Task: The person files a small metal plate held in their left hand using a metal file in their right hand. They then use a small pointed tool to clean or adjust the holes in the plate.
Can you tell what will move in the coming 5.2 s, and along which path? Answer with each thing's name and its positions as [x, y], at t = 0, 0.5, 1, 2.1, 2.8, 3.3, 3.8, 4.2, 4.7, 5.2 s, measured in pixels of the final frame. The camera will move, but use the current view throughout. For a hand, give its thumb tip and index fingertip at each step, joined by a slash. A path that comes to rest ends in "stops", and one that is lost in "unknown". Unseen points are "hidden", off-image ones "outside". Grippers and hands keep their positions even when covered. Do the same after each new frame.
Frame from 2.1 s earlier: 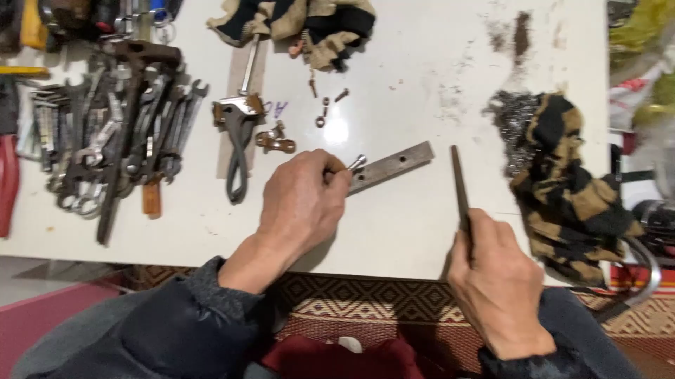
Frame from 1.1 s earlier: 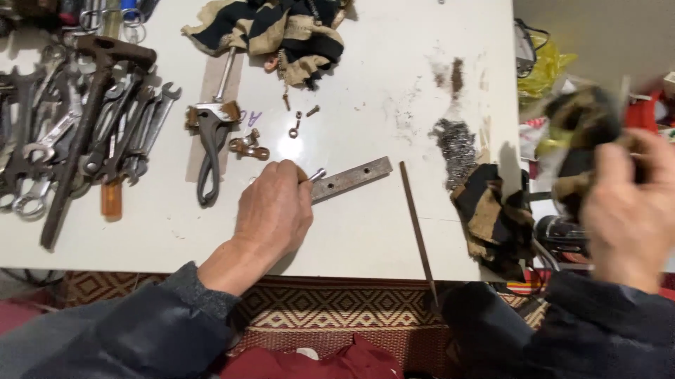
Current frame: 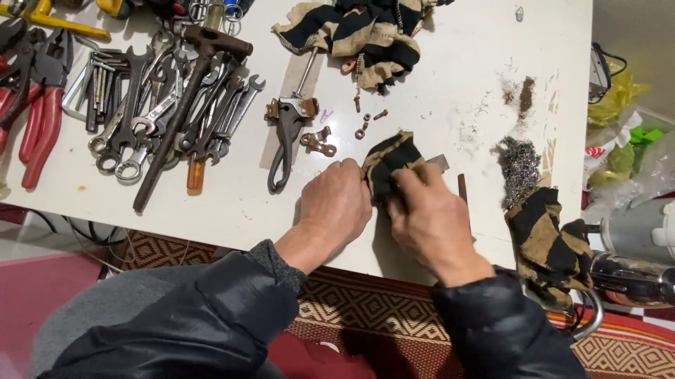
metal file: [464, 200] [464, 200] [464, 200] [485, 237] [487, 233] [494, 219] [474, 213] [473, 219] [476, 212] [474, 208]
black and tan striped rag: [392, 166] [462, 217] [530, 193] stops
small shiny metal pin: [375, 176] [373, 176] [393, 177] [425, 173] [427, 172] [428, 174] [425, 174] stops
left hand: [360, 182]/[352, 186] [361, 181]/[355, 188] [380, 180]/[375, 184] [412, 176]/[407, 179] [418, 177]/[411, 179] [415, 176]/[408, 179] [415, 176]/[407, 183] [411, 175]/[403, 184] [414, 177]/[406, 180] [412, 174]/[408, 179]
right hand: [392, 199]/[391, 177] [488, 238]/[475, 215] [530, 214]/[555, 200] [460, 250]/[477, 257] [458, 258]/[480, 267] [459, 249]/[462, 238] [447, 251]/[451, 219] [445, 257]/[448, 223] [448, 248]/[450, 214] [446, 243]/[448, 210]

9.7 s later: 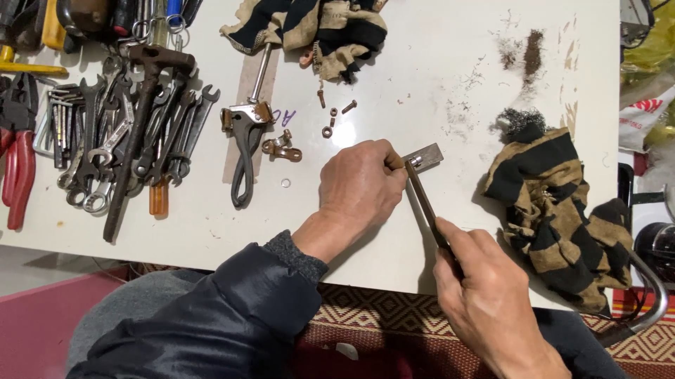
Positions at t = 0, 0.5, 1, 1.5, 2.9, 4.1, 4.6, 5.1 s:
right hand: [438, 258]/[440, 218] [443, 250]/[440, 211] [448, 248]/[447, 209] [448, 252]/[447, 215] [445, 256]/[445, 216] [441, 242]/[442, 207] [439, 253]/[440, 218] [442, 250]/[440, 215]

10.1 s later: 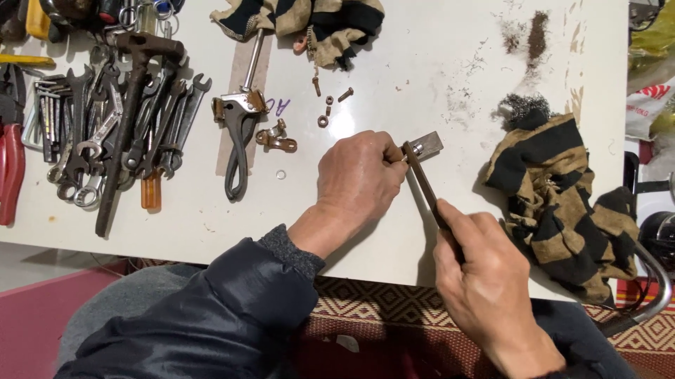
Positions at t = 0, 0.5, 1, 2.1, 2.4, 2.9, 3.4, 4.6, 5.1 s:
metal file: [432, 202] [430, 199] [433, 211] [432, 212] [431, 204] [433, 207] [434, 204] [431, 205] [437, 220]
right hand: [441, 237]/[442, 203] [437, 234]/[439, 199] [438, 249]/[441, 213] [440, 249]/[441, 214] [440, 238]/[441, 203] [441, 244]/[444, 209] [443, 237]/[443, 204] [440, 239]/[441, 205] [447, 255]/[447, 222]

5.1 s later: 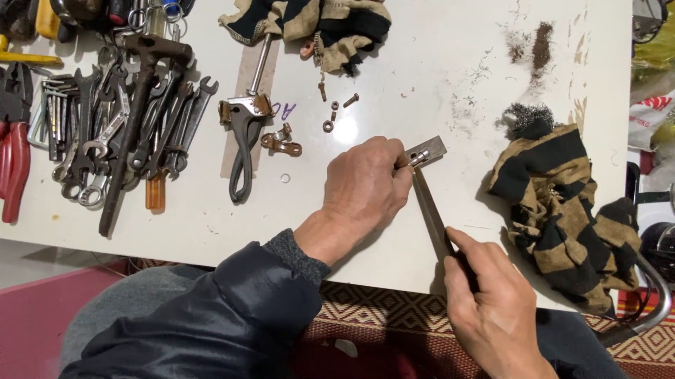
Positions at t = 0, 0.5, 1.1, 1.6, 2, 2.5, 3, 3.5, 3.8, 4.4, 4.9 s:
metal file: [441, 228] [446, 208] [445, 201] [443, 202] [440, 201] [440, 204] [441, 198] stops
right hand: [450, 264]/[451, 231] [455, 246]/[454, 213] [454, 235]/[450, 207] [449, 242]/[449, 210] [447, 241]/[445, 209] [449, 242]/[445, 213] [450, 235]/[447, 206] [448, 233]/[447, 201] [449, 232]/[444, 202] [448, 242]/[443, 208] [447, 240]/[447, 205]

